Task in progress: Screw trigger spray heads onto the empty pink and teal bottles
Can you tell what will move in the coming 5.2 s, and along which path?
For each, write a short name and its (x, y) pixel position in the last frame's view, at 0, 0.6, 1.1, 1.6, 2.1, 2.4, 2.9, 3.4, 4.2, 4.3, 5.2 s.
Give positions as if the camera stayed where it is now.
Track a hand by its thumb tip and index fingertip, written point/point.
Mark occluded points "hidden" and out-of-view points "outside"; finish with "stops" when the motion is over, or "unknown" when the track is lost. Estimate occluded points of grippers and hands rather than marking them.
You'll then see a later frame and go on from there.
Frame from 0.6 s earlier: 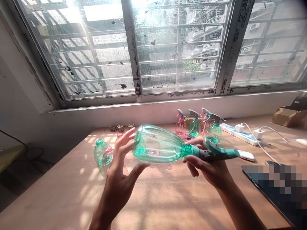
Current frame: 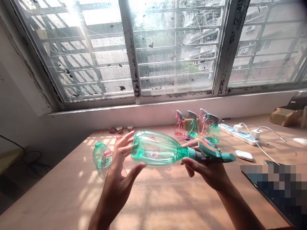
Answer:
teal plastic bottle: (156, 148) (158, 146) (156, 148) (157, 144) (155, 147) (158, 146) (157, 146) (156, 150) (160, 148) (160, 149) (162, 144)
teal and grey trigger spray head: (210, 155) (210, 151) (211, 159) (211, 152) (210, 158) (214, 154) (214, 157) (212, 159) (221, 157) (221, 156) (216, 151)
left hand: (143, 161)/(140, 149) (144, 160)/(139, 148) (145, 160)/(139, 145) (150, 160)/(141, 141) (144, 159)/(141, 142) (151, 165)/(140, 140) (146, 162)/(139, 142) (144, 164)/(137, 149) (145, 162)/(139, 143) (147, 162)/(139, 144) (146, 159)/(144, 145)
right hand: (181, 159)/(184, 149) (183, 155)/(183, 150) (178, 164)/(185, 153) (182, 158)/(185, 150) (177, 168)/(183, 155) (183, 161)/(186, 151) (181, 163)/(187, 153) (180, 165)/(186, 154) (187, 160)/(188, 153) (189, 157)/(187, 152) (187, 153)/(189, 145)

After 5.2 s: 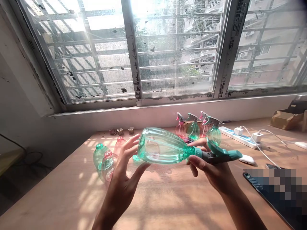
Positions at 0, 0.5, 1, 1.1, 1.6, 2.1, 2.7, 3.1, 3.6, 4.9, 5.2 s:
teal plastic bottle: (163, 146) (160, 150) (159, 154) (161, 151) (157, 155) (158, 153) (161, 152) (161, 154) (149, 161) (144, 181) (150, 172)
teal and grey trigger spray head: (217, 154) (216, 166) (216, 171) (217, 166) (216, 175) (218, 179) (222, 159) (227, 165) hidden (197, 179) (194, 165)
left hand: (147, 161)/(145, 147) (147, 162)/(145, 148) (144, 162)/(144, 149) (147, 163)/(144, 149) (142, 164)/(141, 150) (146, 167)/(140, 149) (145, 165)/(140, 149) (144, 169)/(138, 153) (129, 166)/(136, 151) (111, 171)/(132, 165) (129, 154)/(140, 156)
right hand: (188, 155)/(190, 147) (184, 166)/(189, 157) (181, 170)/(188, 159) (182, 167)/(188, 157) (180, 174)/(186, 161) (180, 177)/(187, 162) (190, 160)/(191, 153) (190, 165)/(192, 157) unknown

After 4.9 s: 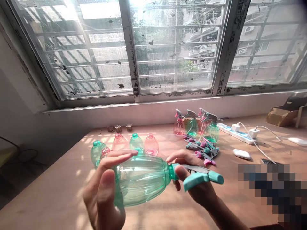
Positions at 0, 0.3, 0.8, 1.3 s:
teal plastic bottle: (143, 179) (149, 169) (166, 121) (169, 130)
teal and grey trigger spray head: (197, 176) (195, 161) (171, 106) (166, 117)
left hand: (108, 170)/(130, 163) (127, 151)/(139, 153) (170, 208)/(167, 181) (174, 226)/(174, 188)
right hand: (172, 169)/(167, 167) (173, 167)/(171, 160) (168, 112)/(173, 115) (166, 122)/(171, 123)

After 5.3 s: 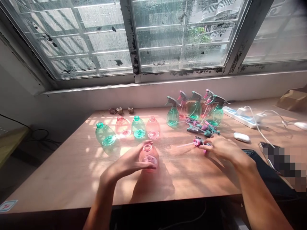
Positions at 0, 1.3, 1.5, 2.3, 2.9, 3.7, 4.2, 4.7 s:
pink plastic bottle: (149, 158) (145, 151) (143, 146) (152, 150) (153, 157) (157, 139) (154, 138) (154, 141)
pink and grey trigger spray head: (203, 144) hidden hidden (205, 152) (210, 156) (213, 152) (211, 154) (209, 157)
left hand: (156, 164)/(153, 145) (147, 169)/(139, 133) (146, 164)/(132, 127) (153, 175)/(115, 135) (143, 165)/(108, 149) (136, 158)/(123, 131) (137, 154)/(126, 132) (134, 158)/(125, 131)

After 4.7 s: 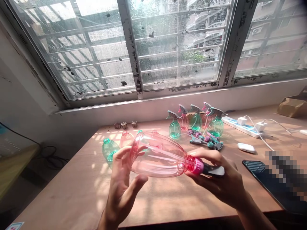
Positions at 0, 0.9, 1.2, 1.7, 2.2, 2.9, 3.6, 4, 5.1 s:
pink plastic bottle: (158, 155) (152, 156) (152, 158) (161, 153) (160, 154) (158, 155) (156, 152) (159, 155) (157, 155)
pink and grey trigger spray head: (207, 169) (196, 177) (201, 174) (214, 165) (210, 164) (209, 165) (210, 169) stops
left hand: (141, 172)/(132, 147) (134, 159)/(135, 149) (133, 164)/(135, 147) (143, 172)/(136, 146) (143, 168)/(134, 149) (145, 173)/(132, 147) (143, 169)/(134, 146) (142, 168)/(133, 148) (149, 175)/(134, 145)
right hand: (187, 170)/(191, 160) (189, 168)/(181, 167) (186, 173)/(185, 167) (191, 167)/(195, 159) (188, 167)/(191, 160) (187, 171)/(189, 160) (187, 173)/(190, 162) (191, 174)/(191, 162) (186, 176)/(189, 162)

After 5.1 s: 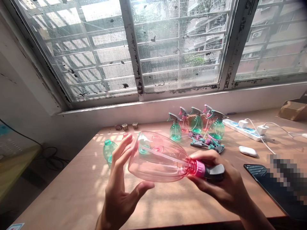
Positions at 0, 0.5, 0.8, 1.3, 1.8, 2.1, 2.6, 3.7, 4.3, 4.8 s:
pink plastic bottle: (159, 157) (159, 163) (155, 157) (161, 156) (159, 157) (159, 155) (160, 156) (154, 152) (155, 151) (157, 156)
pink and grey trigger spray head: (210, 172) (210, 171) (204, 175) (211, 167) (210, 170) (213, 171) (209, 166) (198, 172) (199, 169) (200, 172)
left hand: (150, 177)/(136, 147) (147, 174)/(132, 152) (150, 189)/(134, 145) (148, 176)/(136, 151) (143, 172)/(134, 152) (152, 181)/(136, 149) (146, 169)/(137, 147) (141, 165)/(136, 141) (146, 173)/(135, 144) (146, 170)/(135, 146)
right hand: (187, 178)/(190, 165) (190, 180)/(190, 167) (187, 177)/(187, 168) (189, 172)/(191, 161) (188, 178)/(191, 164) (189, 175)/(194, 162) (187, 173)/(190, 161) (183, 175)/(184, 167) (181, 173)/(184, 164) (186, 167)/(182, 164)

